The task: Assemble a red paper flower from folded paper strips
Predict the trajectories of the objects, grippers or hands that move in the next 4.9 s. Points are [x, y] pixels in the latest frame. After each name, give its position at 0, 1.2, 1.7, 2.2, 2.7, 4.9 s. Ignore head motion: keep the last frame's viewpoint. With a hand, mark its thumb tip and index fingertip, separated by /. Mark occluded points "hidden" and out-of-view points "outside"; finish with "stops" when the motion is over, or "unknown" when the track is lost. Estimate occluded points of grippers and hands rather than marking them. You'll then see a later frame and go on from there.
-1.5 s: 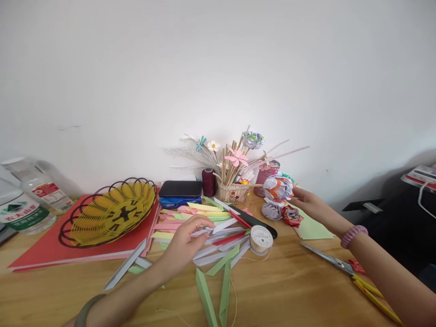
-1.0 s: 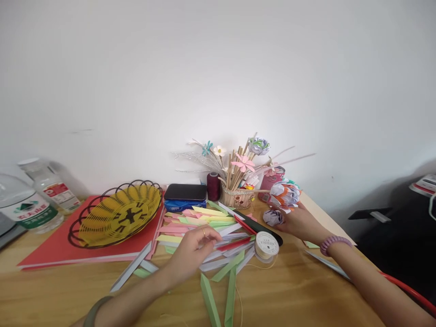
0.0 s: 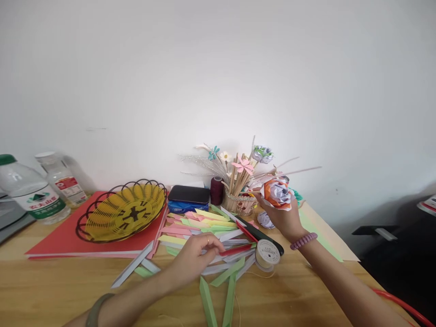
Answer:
red paper flower: hidden [297, 233] [283, 236] [226, 241] [212, 228] [291, 236]
orange and white paper flower: [277, 193] [272, 177] stops
left hand: [217, 248]/[224, 253] [219, 250]/[226, 256] [225, 253]/[230, 254] [226, 249]/[222, 222] [218, 237]/[214, 215] unknown
right hand: [256, 197]/[255, 200] [297, 237]/[294, 212] [283, 245]/[286, 206] [234, 259]/[226, 214] [226, 243]/[222, 231] [272, 267]/[277, 240]

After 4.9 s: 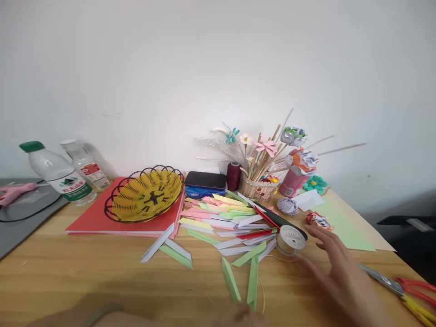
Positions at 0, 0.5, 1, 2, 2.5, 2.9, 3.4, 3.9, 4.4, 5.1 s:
white spool of thread: [291, 241] [293, 260] [334, 274] [334, 258] stops
bunch of green, yellow and pink folded paper strips: hidden hidden hidden [218, 237] [213, 226] [221, 233] [222, 229] [220, 226] [212, 218] [194, 198]
green folded paper strip: [253, 281] [253, 281] [253, 281] [246, 242] [230, 214] [231, 223] [228, 225] [229, 222] [224, 226] [227, 243]
white folded paper strip: hidden [237, 300] [231, 286] [220, 262] stops
right hand: [299, 253]/[305, 227] [295, 267]/[287, 247] [331, 282]/[326, 259] [254, 247]/[248, 241] [231, 222]/[237, 227] [230, 232]/[229, 242] [234, 227]/[228, 242] [230, 231]/[224, 227] [223, 237]/[219, 235] [220, 208]/[219, 209]

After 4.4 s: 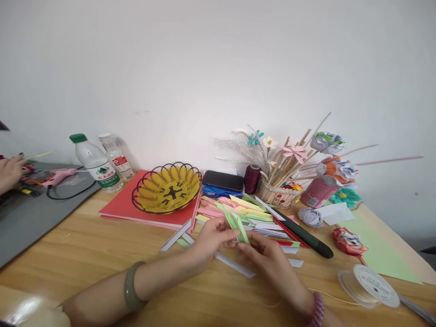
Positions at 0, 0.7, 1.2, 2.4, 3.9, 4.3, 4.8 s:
bunch of green, yellow and pink folded paper strips: [230, 220] [213, 198] [219, 208] [239, 210] [249, 201] [248, 203] [241, 206]
green folded paper strip: [241, 230] [240, 247] stops
left hand: [242, 230]/[240, 226] [214, 189]/[217, 191] [227, 203]/[225, 201] [229, 209]/[227, 200] [219, 213]/[224, 214] [219, 218]/[221, 218] [226, 218]/[225, 219]
right hand: [240, 241]/[235, 238] [236, 211]/[235, 211] [244, 200]/[244, 195] [236, 208]/[232, 203] [246, 198]/[244, 195] [243, 199]/[242, 195] [240, 202]/[239, 203]

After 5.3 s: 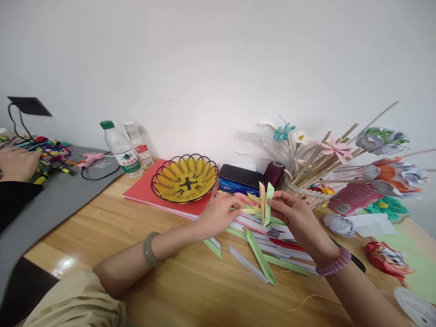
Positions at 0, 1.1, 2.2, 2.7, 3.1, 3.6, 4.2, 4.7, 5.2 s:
bunch of green, yellow and pink folded paper strips: [266, 203] [247, 214] [243, 220] [245, 221] [247, 210] [245, 208] [239, 202] stops
green folded paper strip: hidden hidden hidden hidden [257, 216] [257, 216] [260, 205] [253, 210] [253, 210]
left hand: [242, 212]/[244, 211] [251, 215]/[254, 214] [252, 210]/[262, 206] [254, 216]/[261, 209] [252, 215]/[255, 217] [250, 212]/[251, 219] [246, 204]/[244, 214] [246, 204]/[248, 204] [250, 208]/[250, 204]
right hand: [265, 199]/[268, 200] [256, 202]/[255, 201] [255, 206]/[254, 208] [255, 206]/[255, 206] [262, 200]/[261, 200] [256, 210]/[266, 222] [261, 203]/[262, 214] [253, 205]/[256, 219] [252, 206]/[256, 219]

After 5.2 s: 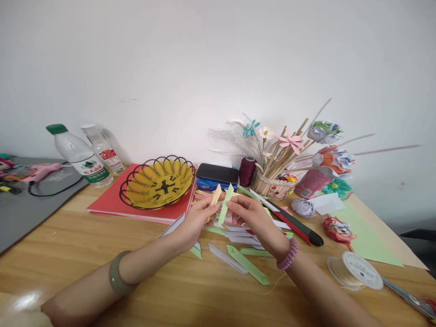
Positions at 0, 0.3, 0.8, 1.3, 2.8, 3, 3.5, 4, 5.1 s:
bunch of green, yellow and pink folded paper strips: [214, 200] [215, 201] [217, 205] [218, 205] [223, 201] [225, 201] [223, 199] [223, 198] [226, 206]
left hand: [224, 203]/[225, 199] [221, 201]/[225, 198] [223, 201]/[229, 201] [224, 204]/[230, 203] [222, 216]/[224, 192] [223, 217]/[223, 192] [224, 207]/[227, 194] [225, 209]/[231, 199] [229, 218]/[230, 221]
right hand: [224, 201]/[229, 213] [225, 200]/[228, 211] [222, 202]/[226, 211] [221, 203]/[224, 211] [219, 206]/[222, 214] [220, 206]/[224, 216] [223, 201]/[225, 212] [231, 197]/[231, 191] [228, 199]/[228, 194]

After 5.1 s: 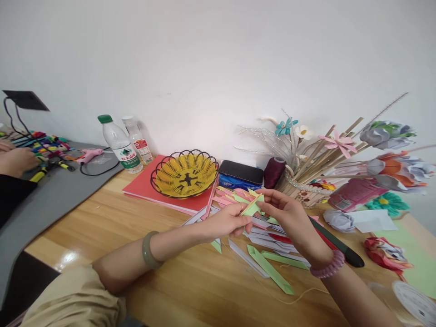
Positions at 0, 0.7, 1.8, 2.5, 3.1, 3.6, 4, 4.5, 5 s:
bunch of green, yellow and pink folded paper strips: [253, 206] [245, 209] [220, 177] [228, 182] [237, 197] [240, 198] [246, 204] stops
white folded paper strip: [249, 258] [249, 258] [234, 234] [224, 236] [227, 237] [245, 218] [254, 201] [253, 195] [253, 198]
left hand: [255, 219]/[256, 223] [254, 207]/[254, 214] [223, 170]/[229, 175] [231, 178]/[234, 184] [243, 192]/[246, 196] [247, 192]/[248, 195] [251, 199]/[246, 201] [252, 200]/[244, 202] [252, 203]/[243, 203]
right hand: [256, 200]/[255, 195] [254, 205]/[247, 184] [249, 238]/[251, 248] [231, 246]/[233, 243] [236, 243]/[235, 244] [245, 219]/[245, 224] [256, 202]/[255, 204] [256, 203]/[252, 200] [253, 205]/[249, 203]

